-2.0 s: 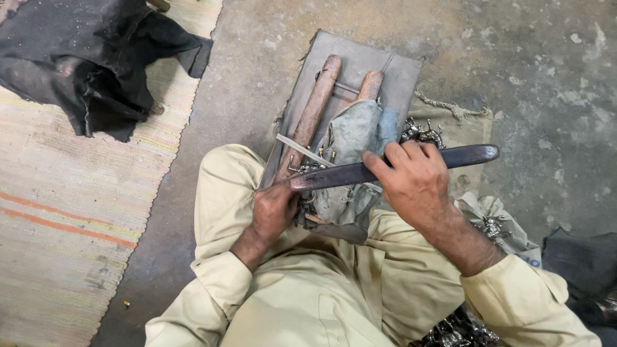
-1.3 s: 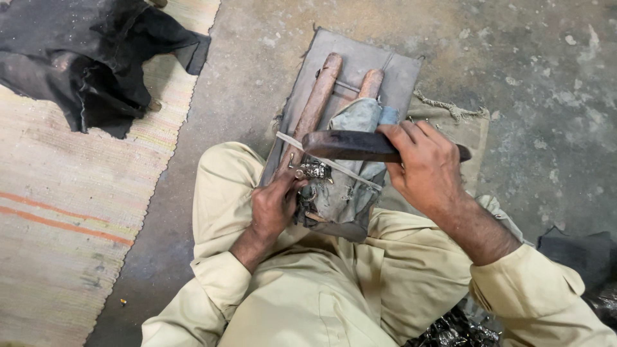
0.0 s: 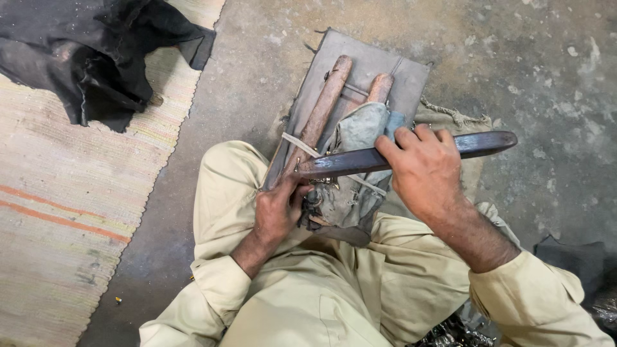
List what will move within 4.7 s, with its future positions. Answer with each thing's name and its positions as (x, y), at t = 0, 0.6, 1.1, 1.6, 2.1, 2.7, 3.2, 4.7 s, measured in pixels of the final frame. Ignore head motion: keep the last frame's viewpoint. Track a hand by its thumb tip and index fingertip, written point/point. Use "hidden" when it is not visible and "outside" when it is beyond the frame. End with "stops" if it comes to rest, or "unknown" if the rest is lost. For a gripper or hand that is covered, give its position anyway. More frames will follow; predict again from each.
dark wooden striking stick: (405, 155) (428, 200) hidden hidden hidden hidden hidden hidden
small brown chisel: (264, 163) (234, 151) (241, 148) (249, 144) (256, 141) (281, 230) (262, 192) (260, 173)
silver goat figurine: (323, 178) (323, 178) (323, 178) (323, 178) (330, 183) (344, 169) (317, 160) (318, 161)
gray strap: (344, 173) (340, 170) (331, 168) (315, 158) (320, 158) (311, 227) (309, 188) (300, 184)
left hand: (308, 186)/(302, 175) (246, 163)/(243, 151) (301, 142)/(301, 118) (272, 90)/(269, 81) (265, 152)/(271, 147) (287, 246)/(288, 234) (270, 193)/(275, 178) (273, 179)/(271, 170)
right hand: (402, 161)/(386, 144) (405, 201)/(412, 195) (341, 217)/(339, 211) (315, 197)/(320, 203) (345, 194)/(351, 193) (362, 157)/(365, 159) (334, 165)/(343, 154) (320, 197)/(320, 186)

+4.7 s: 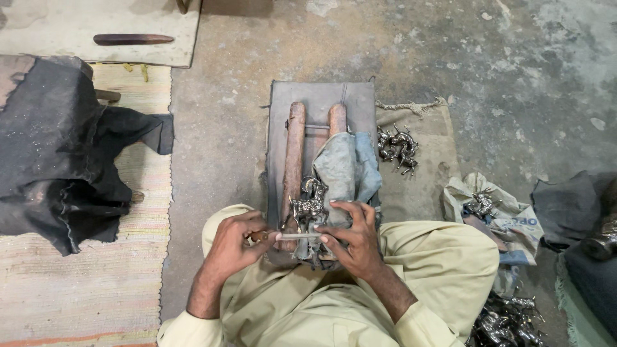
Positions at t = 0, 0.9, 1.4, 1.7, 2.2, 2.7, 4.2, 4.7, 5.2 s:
small brown chisel: (260, 236) (221, 183) hidden hidden hidden hidden hidden (250, 177) (269, 169)
gray strap: (301, 235) (286, 212) (292, 214) (303, 218) (304, 220) (305, 219) (318, 216) (330, 216) (330, 216)
left hand: (274, 237)/(269, 229) (228, 181)/(227, 174) (275, 142)/(282, 143) (270, 173)/(282, 180) (273, 182)/(282, 189) (280, 168)/(287, 168) (288, 226)/(278, 199) (254, 188)/(253, 174) (275, 176)/(275, 162)
right hand: (323, 239)/(319, 228) (327, 230)/(328, 216) (328, 229)/(332, 211) (328, 229)/(330, 211) (329, 228)/(331, 210) (330, 228)/(331, 211) (328, 232)/(331, 216) (377, 207)/(378, 199) (376, 190)/(369, 187)

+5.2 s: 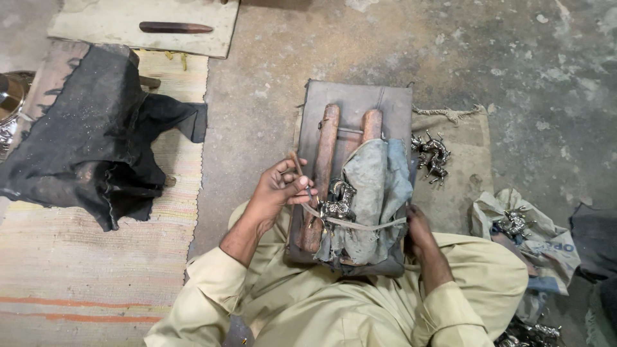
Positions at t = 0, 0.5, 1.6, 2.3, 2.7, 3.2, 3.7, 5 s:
dark wooden striking stick: hidden (443, 222) (419, 210) (422, 207) (427, 196) (425, 207) (423, 208) (425, 192)
small brown chisel: (300, 171) (339, 179) (346, 190) (343, 192) (343, 192) (340, 196) stops
left hand: (305, 179)/(306, 163) (333, 194)/(340, 177) (341, 203)/(350, 185) (342, 206)/(347, 185) (340, 205)/(343, 184) (340, 208)/(342, 185) (332, 210)/(339, 190) (330, 214)/(330, 194)
right hand: (404, 200)/(396, 195) (437, 224)/(426, 217) (419, 220)/(420, 201) (422, 218)/(421, 196) (419, 210)/(430, 195) (426, 214)/(422, 197) (425, 217)/(422, 199) (423, 204)/(427, 180)

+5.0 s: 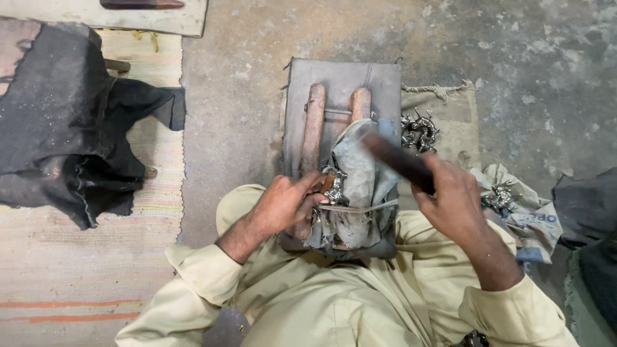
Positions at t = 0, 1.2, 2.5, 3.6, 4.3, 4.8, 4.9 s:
dark wooden striking stick: (416, 173) (401, 144) (402, 152) (394, 135) (394, 145) (396, 177) (396, 180)
small brown chisel: (326, 183) (309, 180) (308, 187) (309, 183) (311, 190) (313, 163) (324, 165)
left hand: (320, 199)/(319, 179) (321, 190)/(306, 174) (317, 196)/(306, 186) (320, 192)/(307, 179) (317, 198)/(309, 182) (316, 180)/(318, 162) (324, 182)/(325, 164)
right hand: (415, 185)/(418, 160) (403, 151)/(383, 132) (402, 157)/(385, 141) (399, 147)/(395, 129) (397, 158)/(391, 137) (382, 199)/(387, 181) (384, 199)/(389, 182)

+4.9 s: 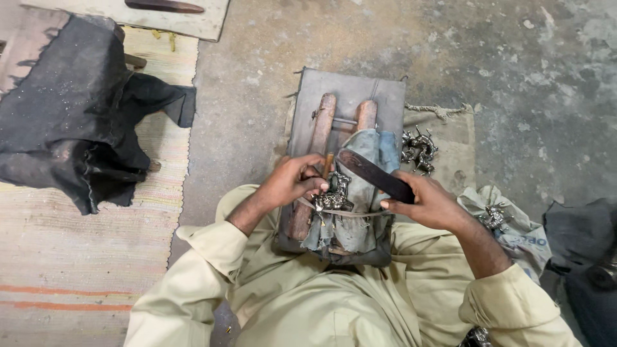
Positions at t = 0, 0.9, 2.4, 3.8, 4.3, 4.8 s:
dark wooden striking stick: (395, 188) (404, 171) (401, 186) (408, 148) (410, 153) (426, 161)
small brown chisel: (327, 169) (332, 177) (319, 180) (332, 188) (333, 190) (337, 191)
left hand: (325, 185)/(328, 168) (330, 192)/(330, 169) (327, 195)/(321, 182) (341, 198)/(331, 181) (339, 201)/(334, 186) (342, 201)/(336, 186)
right hand: (382, 206)/(388, 190) (407, 180)/(407, 160) (395, 200)/(404, 185) (410, 162)/(402, 142) (410, 164)/(402, 143) (426, 172)/(414, 150)

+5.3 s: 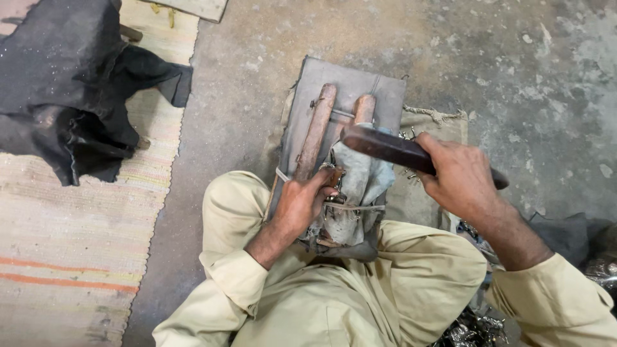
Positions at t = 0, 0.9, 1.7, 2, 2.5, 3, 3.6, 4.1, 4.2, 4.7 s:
dark wooden striking stick: (422, 158) (426, 164) (419, 173) (417, 165) (424, 155) (419, 156) (415, 173) (412, 172) (414, 173) (405, 165)
small brown chisel: (334, 178) (336, 178) (327, 180) (327, 183) (329, 178) (327, 177) (327, 177) (326, 175) (309, 169) (325, 175)
left hand: (329, 190)/(332, 171) (329, 189)/(333, 172) (322, 192)/(327, 177) (325, 193)/(327, 177) (327, 190)/(323, 175) (327, 189)/(324, 175) (328, 188)/(322, 170) (326, 187)/(323, 169) (318, 178)/(313, 164) (334, 186)/(325, 169)
right hand: (422, 172)/(419, 147) (424, 177)/(426, 158) (422, 182)/(411, 161) (415, 173)/(413, 155) (414, 168)/(422, 149) (410, 167)/(417, 148) (417, 185)/(408, 162) (415, 185)/(405, 160) (412, 182)/(407, 165) (393, 175)/(400, 153)

